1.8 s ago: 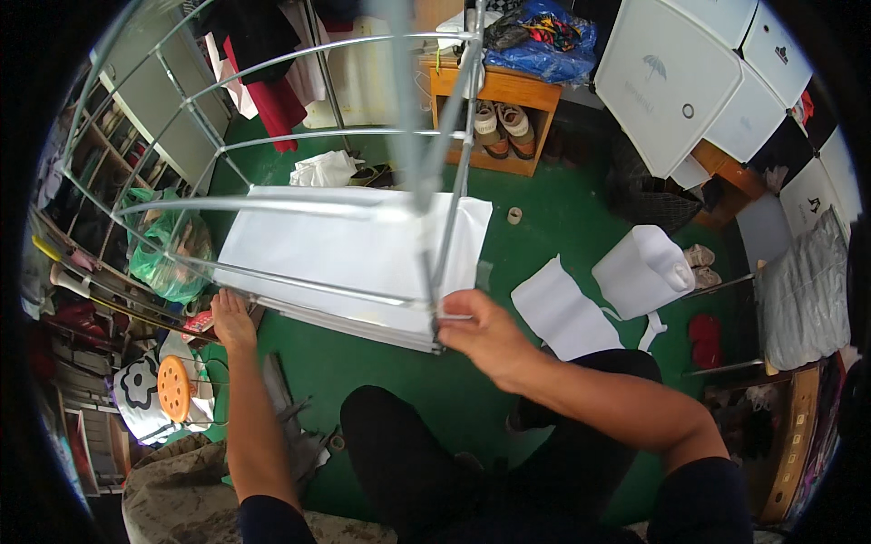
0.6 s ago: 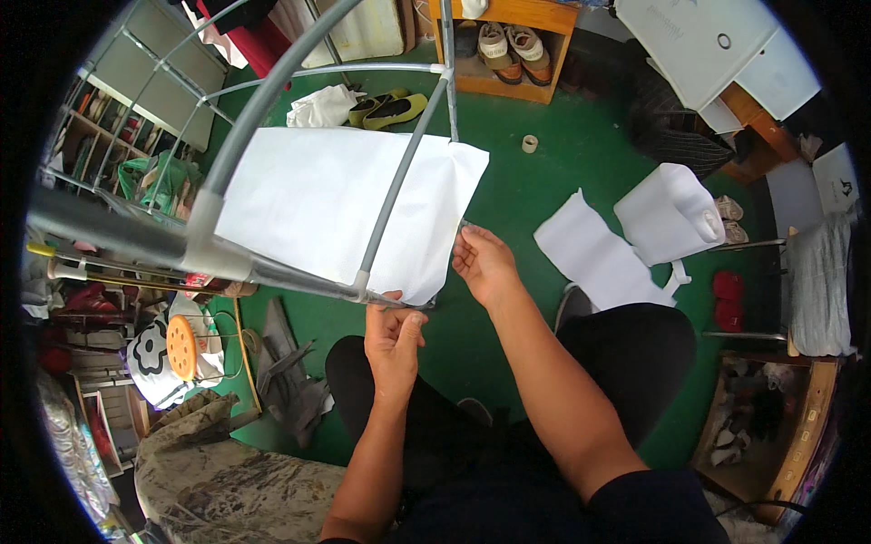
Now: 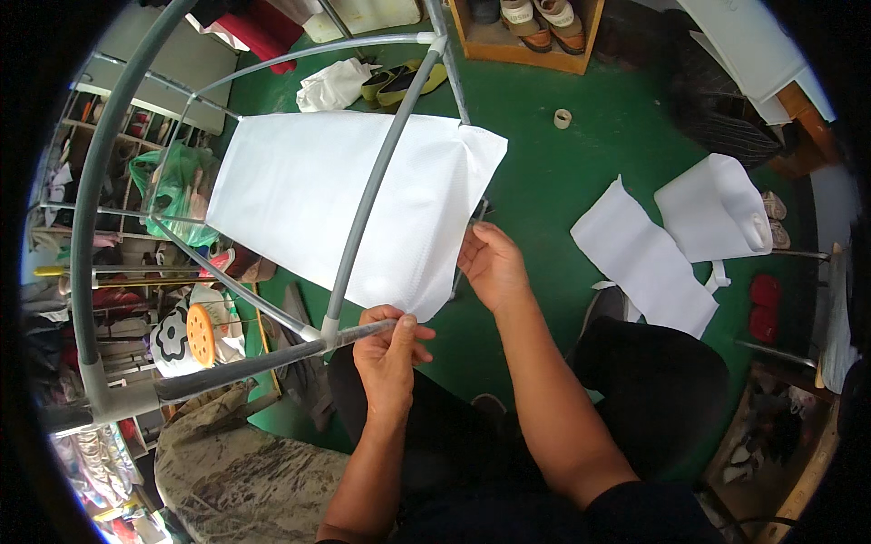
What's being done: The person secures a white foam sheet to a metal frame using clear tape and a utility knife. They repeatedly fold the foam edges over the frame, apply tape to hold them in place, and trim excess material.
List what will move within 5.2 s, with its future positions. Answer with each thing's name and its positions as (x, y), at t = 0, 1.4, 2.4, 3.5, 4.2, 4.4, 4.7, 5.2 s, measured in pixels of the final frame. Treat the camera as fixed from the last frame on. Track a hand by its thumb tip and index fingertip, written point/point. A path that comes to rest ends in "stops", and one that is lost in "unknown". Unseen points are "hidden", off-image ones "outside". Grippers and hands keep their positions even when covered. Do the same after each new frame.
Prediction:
gray metal tube rack frame: (313, 204) (313, 204) (304, 233) stops
large white foam sheet: (357, 204) (365, 206) (339, 207) (328, 201) stops
thin utility knife blade: hidden hidden hidden (383, 304) (366, 315) (365, 318) (370, 310) (368, 311)
left hand: (410, 316)/(401, 313) (419, 316)/(396, 306) (375, 323)/(356, 313) (388, 323)/(400, 329) (391, 324)/(403, 331) stops
right hand: (479, 224)/(476, 225) (519, 269)/(520, 265) (484, 217)/(485, 208) (416, 270)/(421, 267) (394, 295)/(388, 290) (390, 296)/(388, 290) (390, 286)/(396, 282) (387, 287)/(393, 283)

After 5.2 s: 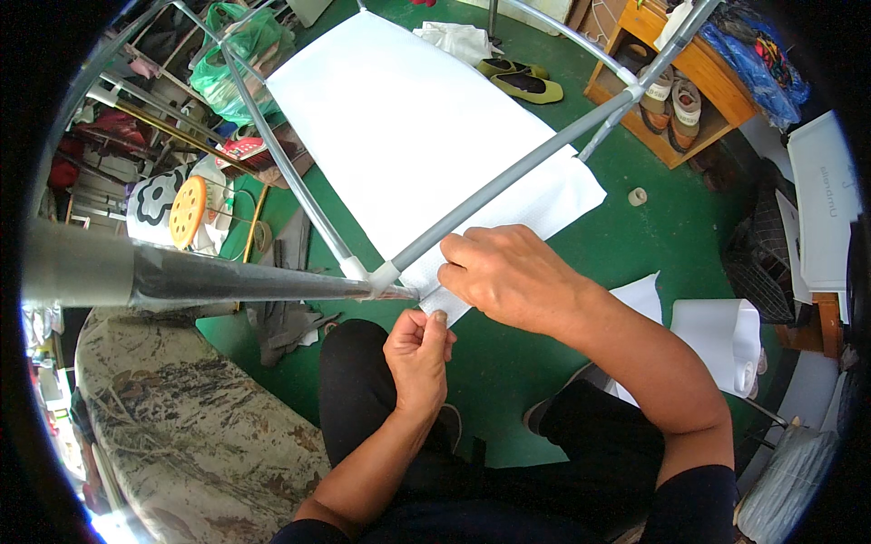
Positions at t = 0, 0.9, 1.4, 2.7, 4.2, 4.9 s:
thin utility knife blade: (431, 291) hidden hidden hidden hidden (567, 320)
narrow white foam strip: hidden (476, 283) (497, 269) (523, 260) (462, 318) (405, 336)
piece of clear tape: (539, 265) (539, 265) (539, 265) (539, 265) (514, 293) (550, 259)
left hand: (439, 312)/(439, 326) (443, 315)/(441, 332) (451, 320)/(448, 336) (458, 330)/(452, 346) (437, 330)/(441, 335) (475, 358)/(476, 352)
right hand: (466, 278)/(473, 277) (518, 240)/(521, 242) (555, 210)/(556, 213) (608, 180)/(605, 178) (521, 318)/(518, 320) (567, 248)/(567, 259)

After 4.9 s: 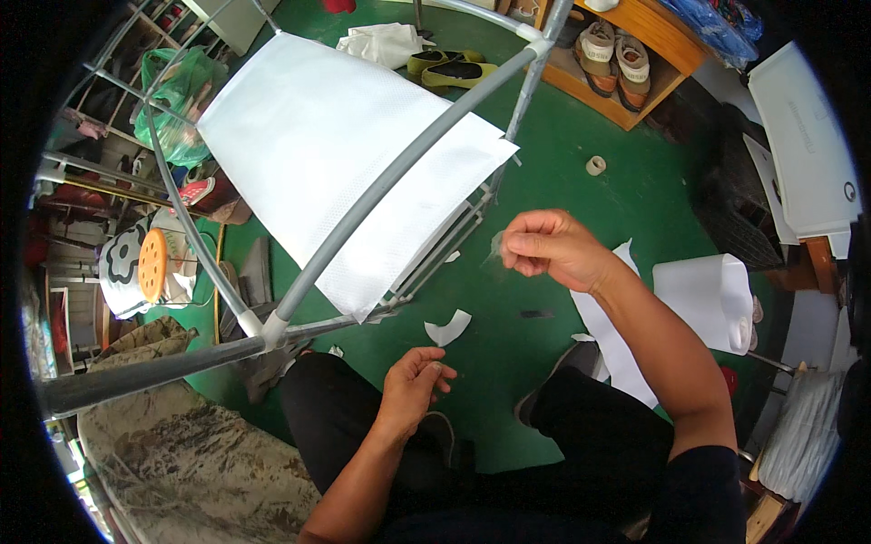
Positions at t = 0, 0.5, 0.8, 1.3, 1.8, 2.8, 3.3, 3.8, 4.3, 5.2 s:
piece of clear tape: (495, 254) (458, 227) (424, 206) hidden hidden (433, 239) (434, 240) (440, 235) stops
left hand: (443, 367)/(443, 360) (464, 338)/(456, 324) (428, 289)/(418, 271) (428, 291)/(414, 274) (430, 292)/(416, 276) (453, 301)/(446, 296) (415, 234)/(421, 232) (413, 234)/(417, 231) (429, 242)/(428, 239) (432, 243)/(420, 234)
right hand: (510, 239)/(513, 251) (484, 228)/(492, 232) (468, 221)/(484, 229) (453, 237)/(456, 238) (448, 245)/(444, 236) (447, 226)/(447, 239) (446, 223)/(447, 240) (433, 216)/(443, 237) (445, 219)/(441, 237) (441, 219)/(436, 229)

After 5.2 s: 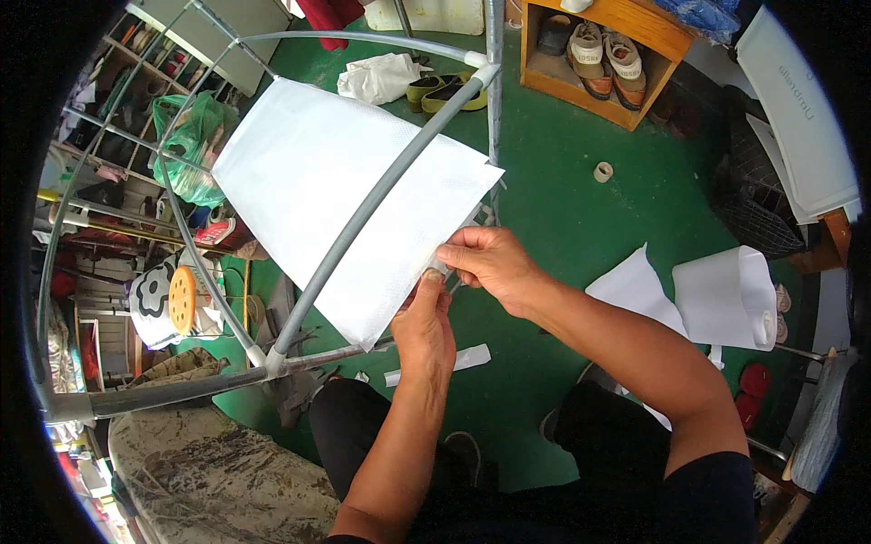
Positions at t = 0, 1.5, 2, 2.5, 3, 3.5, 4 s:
left hand: (433, 272)/(422, 264) (433, 264)/(424, 257) (429, 264)/(419, 255) (427, 264)/(414, 252) (421, 263)/(408, 249) (410, 278)/(421, 267) (405, 277)/(411, 274)
right hand: (439, 248)/(437, 258) (437, 248)/(430, 254) (432, 245)/(430, 249) (441, 244)/(438, 246) (433, 247)/(438, 252) (431, 249)/(430, 245) (487, 186)/(502, 210)

